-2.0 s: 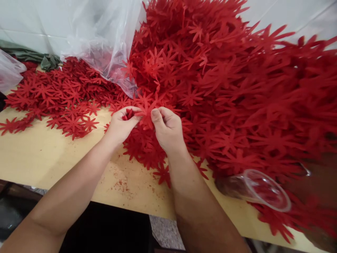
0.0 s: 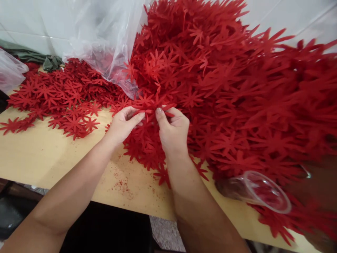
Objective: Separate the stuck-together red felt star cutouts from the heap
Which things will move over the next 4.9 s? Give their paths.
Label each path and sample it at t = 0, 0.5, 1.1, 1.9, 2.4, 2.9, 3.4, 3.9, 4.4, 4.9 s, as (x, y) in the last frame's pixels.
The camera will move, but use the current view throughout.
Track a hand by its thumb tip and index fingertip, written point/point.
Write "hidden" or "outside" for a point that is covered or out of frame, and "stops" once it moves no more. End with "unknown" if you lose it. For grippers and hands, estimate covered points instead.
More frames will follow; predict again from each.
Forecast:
stack of red felt star cutouts: (152, 106) (166, 108) (179, 105) (147, 109) (174, 105) (146, 109) (150, 107) (150, 106) (159, 107) (156, 109)
left hand: (146, 114)/(143, 114) (135, 107)/(133, 107) (132, 103)/(125, 108) (144, 111)/(139, 118) (141, 112)/(135, 118) (142, 108)/(137, 117) (145, 112)/(137, 120) (126, 106)/(126, 110) (133, 111)/(131, 100) (150, 118)/(148, 119)
right hand: (157, 107)/(155, 112) (167, 103)/(166, 107) (177, 100)/(177, 108) (145, 112)/(150, 118) (176, 100)/(177, 103) (141, 115)/(147, 116) (153, 110)/(156, 114) (158, 109)/(158, 113) (158, 107)/(161, 109) (160, 105)/(163, 112)

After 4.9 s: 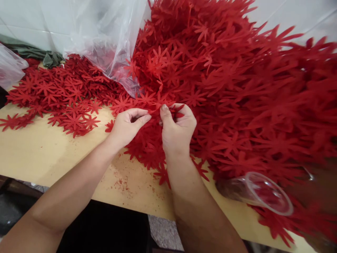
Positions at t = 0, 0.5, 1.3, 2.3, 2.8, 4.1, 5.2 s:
stack of red felt star cutouts: (158, 107) (182, 101) (165, 106) (156, 111) (164, 104) (151, 108) (153, 111)
left hand: (151, 117)/(149, 117) (134, 105)/(134, 104) (140, 110)/(138, 110) (143, 108)/(137, 115) (125, 107)/(124, 97) (128, 106)/(126, 97) (153, 116)/(150, 111)
right hand: (162, 104)/(165, 111) (186, 99)/(182, 107) (159, 109)/(167, 103) (146, 113)/(152, 112) (164, 103)/(164, 112) (148, 112)/(154, 110) (153, 109)/(146, 120)

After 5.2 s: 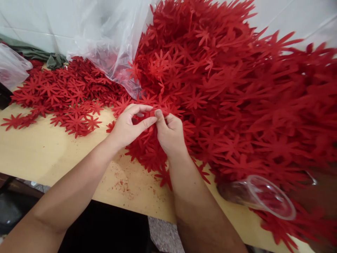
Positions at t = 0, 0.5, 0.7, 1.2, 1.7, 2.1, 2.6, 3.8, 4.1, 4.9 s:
stack of red felt star cutouts: (155, 112) (160, 112) (161, 109) (151, 114) (134, 103) (145, 107) (152, 110) (153, 111) (146, 112) (144, 109)
left hand: (155, 118)/(152, 113) (128, 104)/(123, 99) (126, 112)/(127, 98) (159, 117)/(152, 114) (133, 103)/(129, 105) (143, 109)/(137, 118) (152, 118)/(149, 118) (153, 116)/(155, 113) (142, 107)/(141, 111) (140, 111)/(138, 110)
right hand: (155, 110)/(148, 121) (150, 113)/(154, 112) (157, 109)/(159, 116) (146, 115)/(148, 128) (176, 105)/(179, 103) (157, 114)/(165, 97) (154, 113)/(154, 112) (156, 112)/(155, 125) (140, 119)/(142, 121) (146, 118)/(146, 121)

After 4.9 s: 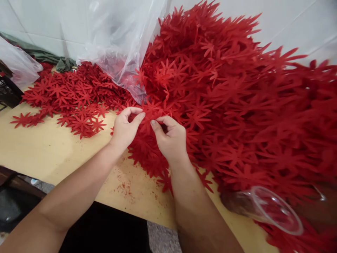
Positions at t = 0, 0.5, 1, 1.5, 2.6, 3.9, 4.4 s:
stack of red felt star cutouts: (150, 114) (167, 112) (157, 113) (149, 111) (150, 114) hidden hidden
left hand: (145, 115)/(144, 115) (139, 111)/(141, 111) (156, 120)/(156, 122) (144, 113)/(141, 116) (142, 114)/(141, 112) (120, 110)/(124, 100) (100, 108)/(102, 103)
right hand: (151, 122)/(151, 125) (172, 114)/(174, 116) (159, 117)/(158, 132) (154, 120)/(157, 123) (157, 119)/(158, 127) (187, 119)/(203, 103) (185, 118)/(181, 114)

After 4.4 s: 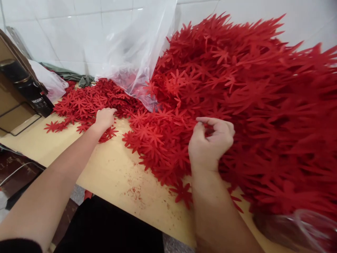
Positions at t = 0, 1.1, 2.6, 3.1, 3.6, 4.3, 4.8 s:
left hand: (114, 116)/(116, 111) (172, 101)/(171, 98) (163, 108)/(169, 107) (113, 118)/(112, 117) (108, 102)/(106, 97) (114, 92)/(117, 99) (143, 109)/(150, 134)
right hand: (199, 125)/(195, 121) (180, 117)/(182, 125) (205, 126)/(223, 110) (203, 124)/(197, 120) (200, 124)/(194, 121) (194, 125)/(191, 121) (184, 126)/(182, 125)

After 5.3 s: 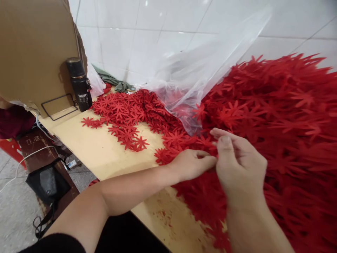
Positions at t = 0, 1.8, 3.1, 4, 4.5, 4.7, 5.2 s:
left hand: (217, 161)/(210, 168) (180, 121)/(204, 120) (186, 119)/(210, 117) (175, 128)/(205, 121) (196, 125)/(225, 127) (198, 127)/(222, 126) (176, 123)/(191, 113)

